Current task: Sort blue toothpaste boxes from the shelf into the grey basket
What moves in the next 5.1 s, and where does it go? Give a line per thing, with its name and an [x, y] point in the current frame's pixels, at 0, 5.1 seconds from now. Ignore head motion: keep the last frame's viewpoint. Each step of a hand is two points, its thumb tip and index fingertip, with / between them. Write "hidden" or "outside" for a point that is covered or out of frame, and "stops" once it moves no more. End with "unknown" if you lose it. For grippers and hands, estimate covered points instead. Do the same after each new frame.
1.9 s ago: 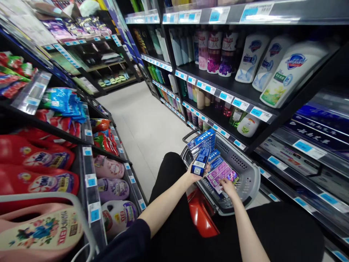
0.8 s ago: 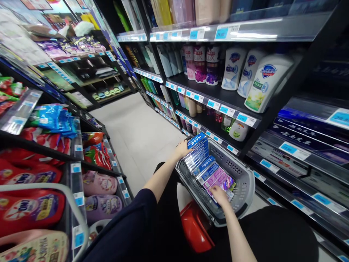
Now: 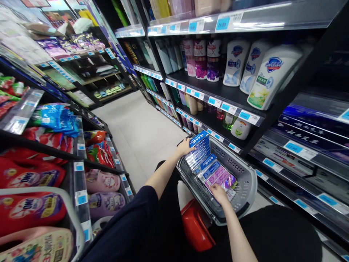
blue toothpaste box: [198, 138] [190, 136]
left hand: [196, 148]/[191, 139] [193, 181]/[196, 167]

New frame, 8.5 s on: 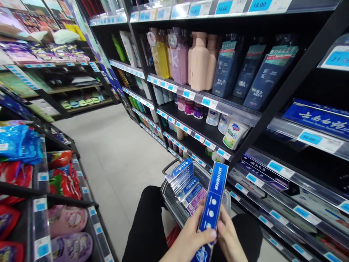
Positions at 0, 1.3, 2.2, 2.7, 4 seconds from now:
blue toothpaste box: [212, 207] [208, 210] [197, 201] [179, 160] [182, 165]
left hand: [213, 233]/[215, 211] [211, 252]/[207, 195] [191, 225]/[186, 203] [175, 172]/[171, 164] [176, 177]/[173, 168]
right hand: [220, 221]/[212, 199] [224, 197]/[215, 198] [212, 209]/[212, 200] [226, 237]/[230, 231] [228, 235]/[231, 228]

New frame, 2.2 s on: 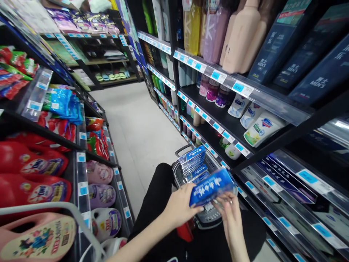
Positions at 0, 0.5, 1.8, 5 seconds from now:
blue toothpaste box: [212, 188] [194, 145] [194, 150] [188, 154]
left hand: [200, 207]/[197, 186] [188, 155]/[184, 147] [188, 159]/[186, 151] [189, 197]/[195, 198]
right hand: [225, 200]/[224, 190] [227, 225]/[232, 221] [229, 224]/[233, 219] unknown

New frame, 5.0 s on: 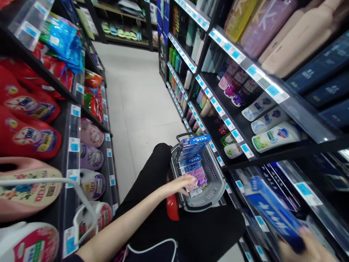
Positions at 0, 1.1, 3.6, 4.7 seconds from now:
blue toothpaste box: hidden [222, 188] [196, 185] [189, 177]
blue toothpaste box: hidden hidden [297, 206] [199, 184]
left hand: [193, 180]/[195, 182] [203, 217]/[211, 180] [182, 192]/[204, 191] [188, 169]/[193, 177]

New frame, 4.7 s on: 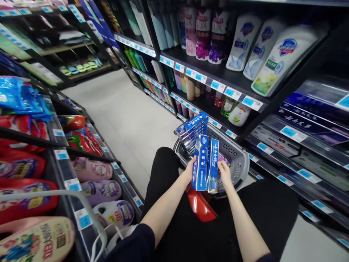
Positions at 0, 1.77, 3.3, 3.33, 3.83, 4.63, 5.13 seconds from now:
blue toothpaste box: [201, 163] [205, 170] [203, 162] [203, 161] [205, 164] stops
blue toothpaste box: [213, 165] [212, 174] [223, 162] [223, 162] [217, 164] stops
left hand: [197, 156]/[206, 161] [206, 160]/[210, 166] [204, 158]/[209, 161] [203, 158]/[208, 160] [209, 162]/[211, 158] stops
right hand: [217, 162]/[219, 168] [209, 165]/[207, 165] [226, 162]/[222, 159] [226, 162]/[221, 159] [220, 161]/[214, 160] [218, 167]/[216, 160] [219, 167]/[216, 160]

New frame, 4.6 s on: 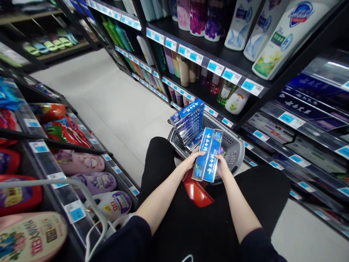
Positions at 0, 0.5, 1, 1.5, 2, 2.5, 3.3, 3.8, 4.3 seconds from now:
blue toothpaste box: [213, 156] [213, 156] [220, 155] [213, 156] [213, 156] [212, 156] [217, 154] [216, 155] [216, 157]
right hand: [214, 156]/[212, 149] [215, 156]/[212, 149] [218, 149]/[220, 150] [212, 151]/[216, 152] [210, 156]/[213, 149] [209, 157]/[213, 148] [216, 151]/[216, 147] unknown

